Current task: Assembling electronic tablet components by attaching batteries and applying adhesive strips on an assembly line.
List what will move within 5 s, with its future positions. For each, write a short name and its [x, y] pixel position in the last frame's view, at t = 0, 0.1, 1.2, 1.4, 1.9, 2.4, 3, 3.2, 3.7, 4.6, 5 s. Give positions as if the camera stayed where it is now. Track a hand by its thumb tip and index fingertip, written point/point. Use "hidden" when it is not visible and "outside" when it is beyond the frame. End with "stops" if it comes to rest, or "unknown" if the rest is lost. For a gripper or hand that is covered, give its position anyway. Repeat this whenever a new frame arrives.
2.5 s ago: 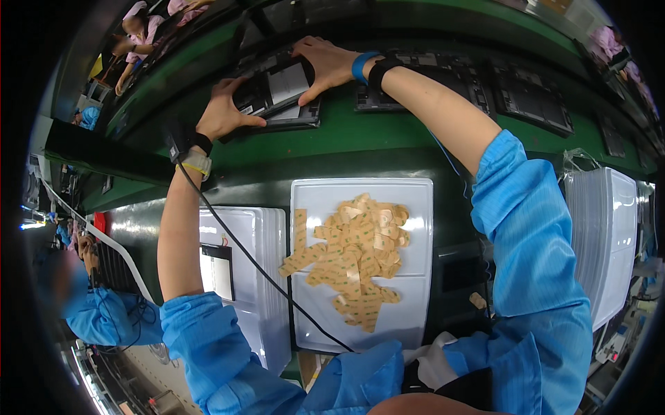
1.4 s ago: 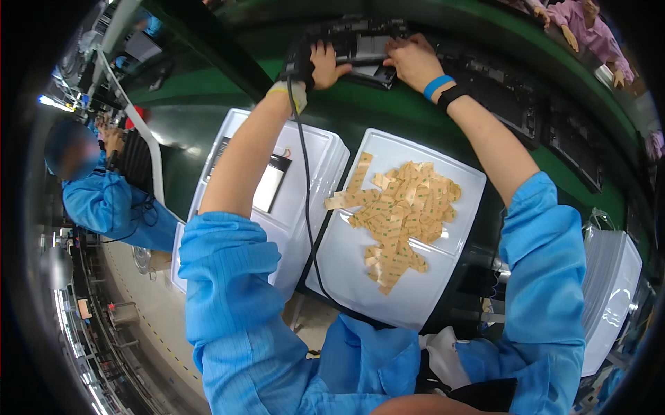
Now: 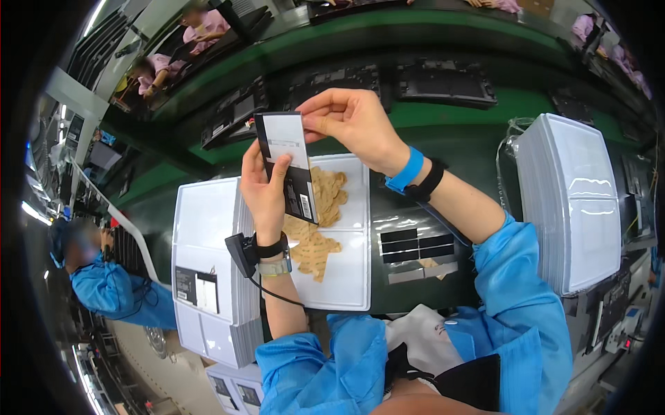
black and white flat battery: [287, 166] [290, 167] [259, 181] [251, 182] [224, 167] [386, 74] [381, 62] [364, 76] [330, 94] [325, 98] [318, 103]
tan adhesive backing strip: hidden [301, 119] [294, 155] hidden hidden hidden hidden hidden hidden hidden hidden
left hand: [286, 157]/[263, 139] [285, 156]/[265, 138] [235, 175]/[252, 149] [228, 180]/[244, 156] [230, 143]/[210, 120] [285, 91]/[257, 84] [350, 104]/[341, 94] [331, 97]/[328, 97] [320, 119]/[306, 76] [315, 126]/[309, 84] [314, 129]/[303, 95]
right hand: [306, 121]/[299, 111] [311, 116]/[304, 108] [309, 143]/[302, 137] [291, 213]/[286, 205] [304, 152]/[304, 149] [393, 57]/[387, 41] [399, 41]/[400, 30] [387, 66]/[389, 47] [349, 87]/[352, 71] [343, 117]/[330, 71] [335, 120]/[330, 82]

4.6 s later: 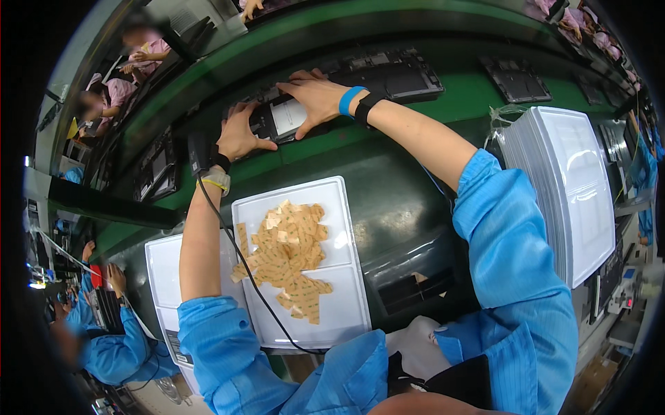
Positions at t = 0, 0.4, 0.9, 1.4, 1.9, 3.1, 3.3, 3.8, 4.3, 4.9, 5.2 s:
black and white flat battery: [277, 118] [270, 126] [258, 139] [216, 171] stops
black and white flat battery: [178, 348] [178, 348] [178, 348] [195, 360] [184, 306] [262, 227] [241, 229] [218, 242] [177, 244] [367, 69] [342, 74]
tan adhesive backing strip: hidden hidden hidden hidden hidden hidden hidden [269, 250] [282, 239] hidden hidden
left hand: [271, 149]/[257, 102] [272, 152]/[253, 114] [273, 149]/[246, 134] [211, 362]/[180, 325] [183, 277]/[150, 263] [281, 209]/[239, 180] [242, 209]/[230, 182] [191, 235]/[198, 195] [156, 219]/[146, 173] [317, 119]/[296, 102] [309, 111]/[302, 100]
right hand: [302, 133]/[279, 83] [293, 139]/[281, 96] [288, 137]/[278, 107] [273, 162]/[263, 149] [286, 223]/[266, 203] [280, 206]/[269, 196] [288, 184]/[280, 179] [286, 233]/[273, 228] [288, 234]/[281, 229] [389, 54]/[395, 38] [371, 61]/[375, 44]

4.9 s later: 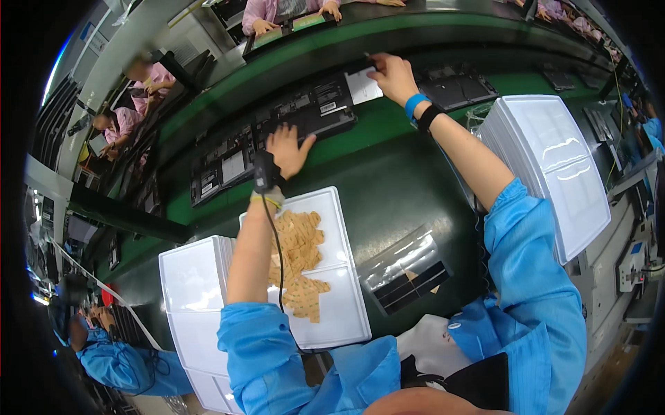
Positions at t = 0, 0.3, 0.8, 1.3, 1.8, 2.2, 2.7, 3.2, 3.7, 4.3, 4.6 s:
black and white flat battery: [348, 90] [328, 97] [294, 125] [292, 129] [283, 134] [284, 136] [270, 145] [262, 148] [218, 181] stops
white plastic tray: [193, 306] [193, 306] [193, 306] [193, 306] [193, 306] [193, 306] [193, 306] [193, 306] [193, 306] [182, 319] [144, 384]
left hand: [311, 139]/[292, 126] [303, 133]/[296, 123] [284, 150]/[262, 113] [284, 159]/[270, 116] [284, 159]/[270, 117] [298, 152]/[275, 125] [294, 153]/[274, 128] [288, 157]/[261, 131] [195, 202]/[183, 181] [137, 332]/[142, 335] [158, 413]/[169, 413]
right hand: [368, 75]/[372, 60] [354, 83]/[356, 67] [314, 109]/[312, 97] [317, 139]/[309, 100] [315, 139]/[305, 100] [316, 136]/[309, 102] [298, 144]/[288, 119] [300, 147]/[290, 124] [287, 124]/[278, 115] [358, 106]/[325, 92] [347, 80]/[321, 77]

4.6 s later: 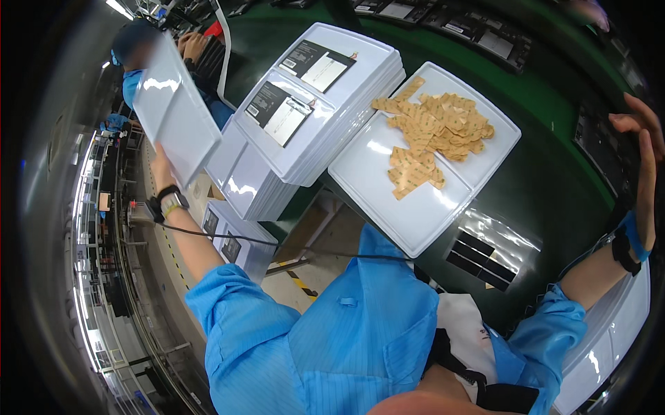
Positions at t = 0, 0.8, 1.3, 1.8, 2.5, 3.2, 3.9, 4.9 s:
black and white flat battery: [317, 65] [317, 65] [329, 49] [499, 69] [474, 71] [466, 67] [396, 23] [598, 120]
white plastic tray: [175, 109] [240, 167] [240, 167] [240, 167] [240, 167] [240, 167] [240, 167] hidden
left hand: [159, 141]/[168, 148] [221, 120]/[214, 113] [317, 73]/[318, 43] [465, 62]/[445, 40] [446, 65]/[431, 50] [444, 58]/[431, 44] [334, 5]/outside [563, 129]/[572, 117]
right hand: [642, 119]/[629, 91] [584, 87]/[561, 69] [540, 92]/[527, 78] [523, 58]/[523, 40] [480, 74]/[478, 68] [468, 90]/[466, 82] [470, 106]/[468, 97] [607, 131]/[617, 122]

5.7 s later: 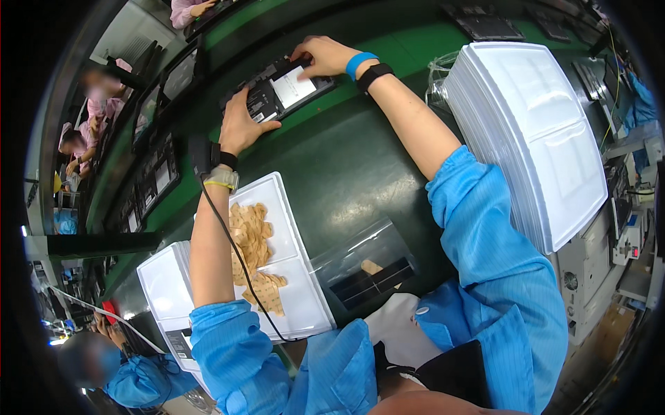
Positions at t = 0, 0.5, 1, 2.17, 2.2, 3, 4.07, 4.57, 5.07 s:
black and white flat battery: [281, 91] [276, 101] [266, 85] hidden hidden [211, 121] stops
white plastic tray: [549, 133] [549, 133] [549, 133] [602, 130] [601, 134] [532, 116] [549, 58] [481, 53] [484, 116]
left hand: [276, 123]/[247, 87] [273, 129]/[247, 99] [264, 113]/[248, 87] unknown
right hand: [300, 79]/[294, 59] [300, 115]/[285, 79] [285, 90]/[285, 82] [611, 240]/[625, 220] [617, 245]/[629, 221] [597, 199]/[597, 162] [574, 122]/[568, 94] [586, 109]/[571, 81] [610, 206]/[625, 179]

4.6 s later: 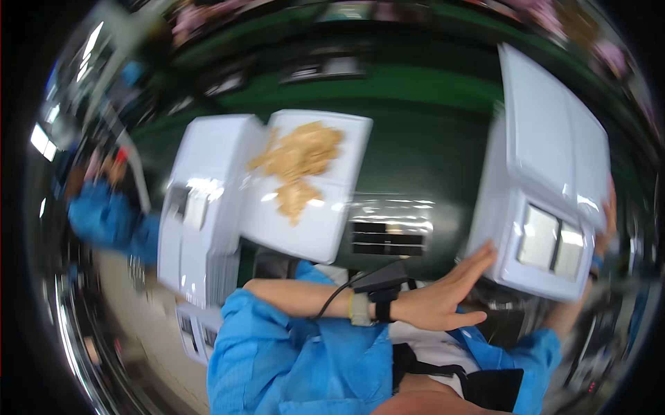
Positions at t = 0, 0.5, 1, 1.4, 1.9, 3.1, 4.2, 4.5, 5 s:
white plastic tray: [556, 135] [535, 182] [273, 237] [177, 276] [178, 272] [178, 272] hidden hidden hidden
stack of white battery trays: [535, 223] [535, 223] [535, 223] [535, 223] [535, 223] [535, 223] [535, 223] [533, 206] [512, 218]
clear sheet with black adhesive strips: [390, 230] [390, 230] [390, 230] [390, 230] [383, 227] [377, 259] [475, 160] [540, 102] [518, 99]
left hand: [478, 316]/[491, 251] [331, 356]/[305, 208] [212, 310]/[188, 289] [182, 289]/[175, 294] [167, 293]/[157, 290] [366, 242]/[355, 228] [494, 85]/[490, 97] [522, 83]/[516, 92] [495, 88]/[483, 104]
right hand: [614, 211]/[613, 187] [600, 297]/[622, 281] [368, 346]/[328, 293] [375, 269]/[353, 235] [392, 247]/[396, 217] [407, 254]/[414, 231] [601, 278]/[623, 258] [578, 268]/[602, 243] [550, 291]/[588, 259]

